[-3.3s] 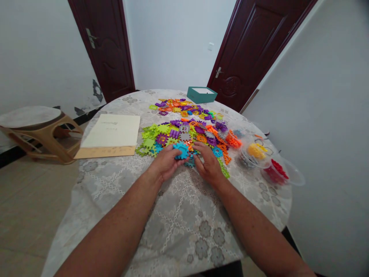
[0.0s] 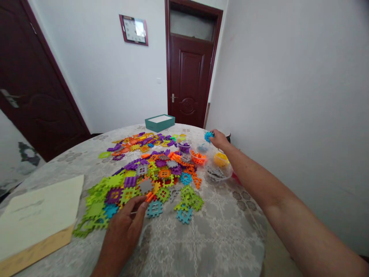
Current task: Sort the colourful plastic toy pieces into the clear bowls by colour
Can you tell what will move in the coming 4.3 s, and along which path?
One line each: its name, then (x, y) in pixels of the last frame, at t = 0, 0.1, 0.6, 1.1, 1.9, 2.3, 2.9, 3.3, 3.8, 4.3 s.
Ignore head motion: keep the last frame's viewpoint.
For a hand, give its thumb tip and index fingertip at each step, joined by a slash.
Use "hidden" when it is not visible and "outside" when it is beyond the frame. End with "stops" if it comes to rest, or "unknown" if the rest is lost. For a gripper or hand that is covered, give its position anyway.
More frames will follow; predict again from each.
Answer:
bunch of blue gear pieces: (209, 136) (207, 138) (208, 147) stops
bunch of lime green gear pieces: (190, 200) (190, 200) (190, 200) (190, 200) (181, 198) (178, 197) (168, 210) (164, 208) (152, 204) (152, 203)
left hand: (150, 202)/(150, 201) (149, 202)/(149, 201) (146, 202)/(147, 200) (149, 205)/(151, 201) (153, 207)/(155, 204) (159, 210)/(158, 197) (164, 214)/(165, 197) (156, 210)/(159, 197) (150, 204)/(150, 192) (151, 207)/(150, 194)
right hand: (211, 138)/(210, 133) (210, 139)/(209, 134) (211, 141)/(207, 137) (195, 207)/(185, 191) (189, 204)/(183, 187) (186, 204)/(181, 185) (174, 219)/(169, 198) (178, 218)/(169, 201) (194, 213)/(189, 201) (195, 211)/(187, 196)

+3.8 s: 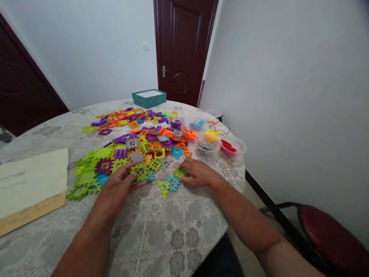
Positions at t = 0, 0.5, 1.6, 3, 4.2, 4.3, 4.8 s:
bunch of lime green gear pieces: (142, 172) (142, 172) (154, 183) (151, 179) stops
clear plastic bowl: (238, 147) (238, 147) (238, 147) (238, 147) (239, 145) (239, 145) (231, 143)
left hand: (140, 172)/(140, 163) (142, 175)/(141, 164) (155, 184)/(159, 172) (152, 181)/(154, 169) (150, 179)/(148, 169) stops
right hand: (182, 180)/(179, 171) (183, 178)/(176, 166) (161, 192)/(150, 179) (186, 161)/(182, 157) (241, 145)/(246, 148) (241, 144)/(246, 147) (244, 141)/(245, 144)

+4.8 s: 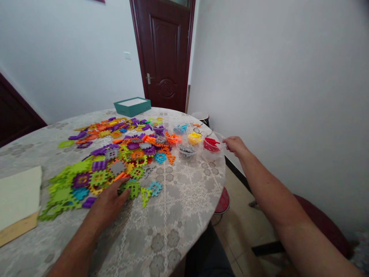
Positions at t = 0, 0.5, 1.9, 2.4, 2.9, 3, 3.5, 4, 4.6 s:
bunch of lime green gear pieces: (132, 189) (132, 188) (136, 181) (136, 185) stops
clear plastic bowl: (213, 144) (215, 135) (213, 151) (213, 151) (210, 152) (208, 152) (206, 150) (203, 145) (202, 147)
clear bowl of red pieces: (212, 145) (211, 140) (200, 169) (197, 167) stops
left hand: (130, 188)/(129, 179) (130, 188)/(130, 178) (133, 181)/(133, 169) (133, 185)/(134, 174) stops
right hand: (222, 142)/(224, 144) (226, 136)/(227, 139) (212, 160)/(216, 166) (222, 152)/(222, 157) (215, 150)/(215, 149) (214, 150)/(214, 148) (211, 146)/(212, 146) (210, 140)/(211, 142) (211, 160)/(210, 158)

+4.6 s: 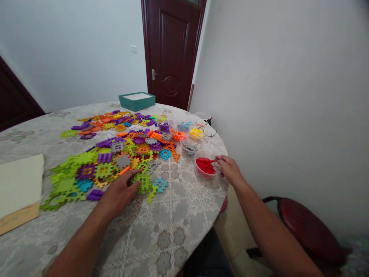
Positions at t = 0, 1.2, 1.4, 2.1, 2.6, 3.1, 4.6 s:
bunch of lime green gear pieces: (144, 180) (142, 175) (139, 175) (160, 163) (158, 167) (149, 172) (207, 145)
left hand: (142, 180)/(142, 170) (140, 177)/(139, 168) (138, 175)/(136, 164) (148, 183)/(145, 174) (142, 185)/(145, 177) (146, 176)/(145, 171) (132, 177)/(133, 174)
right hand: (217, 160)/(215, 158) (225, 153)/(224, 152) (214, 154)/(210, 152) (161, 162)/(162, 159) (160, 166)/(158, 162) (153, 171)/(150, 167) (209, 142)/(207, 141)

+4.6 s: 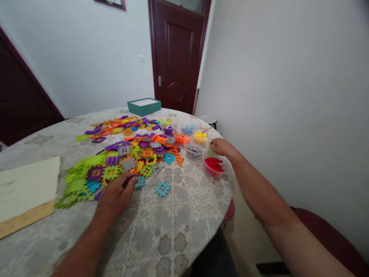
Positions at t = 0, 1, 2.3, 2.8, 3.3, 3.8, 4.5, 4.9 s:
bunch of lime green gear pieces: hidden hidden (133, 174) (142, 178) (107, 174) (96, 179) (98, 178) (93, 178)
left hand: (139, 178)/(139, 175) (136, 178)/(137, 169) (130, 177)/(127, 172) (139, 179)/(144, 176) (105, 176)/(103, 170) (95, 178)/(88, 176) (92, 177)/(91, 173) (80, 177)/(82, 174)
right hand: (214, 146)/(213, 145) (157, 167)/(153, 164) (151, 171)/(150, 169) (148, 174)/(147, 175) (144, 176)/(136, 169) (141, 181)/(132, 175) (133, 174)/(129, 163) (135, 167)/(139, 167)

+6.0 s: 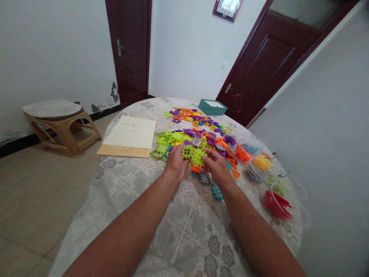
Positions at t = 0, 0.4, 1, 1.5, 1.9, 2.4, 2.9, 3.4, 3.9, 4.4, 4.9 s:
bunch of lime green gear pieces: (193, 155) (198, 159) (213, 157) (287, 164) (288, 178) (290, 182) (292, 189) stops
single lime green piece: hidden hidden hidden hidden hidden hidden (193, 159) (191, 165) (208, 163) (198, 158) (198, 158)
left hand: (185, 145)/(186, 144) (199, 163)/(197, 149) (209, 165)/(207, 153) (208, 160)/(204, 156) (199, 154)/(197, 151) (195, 151)/(193, 147) (187, 149)/(185, 144) (192, 151)/(189, 147) (206, 163)/(204, 163) (203, 157)/(198, 159) (202, 156)/(197, 159)
right hand: (202, 156)/(201, 152) (203, 160)/(201, 155) (203, 160)/(203, 153) (280, 166)/(278, 158) (294, 183)/(289, 175) (287, 176)/(279, 170) (197, 164)/(195, 157) (194, 170)/(192, 168) (203, 166)/(201, 165) (224, 157)/(224, 153) (222, 158)/(218, 153)

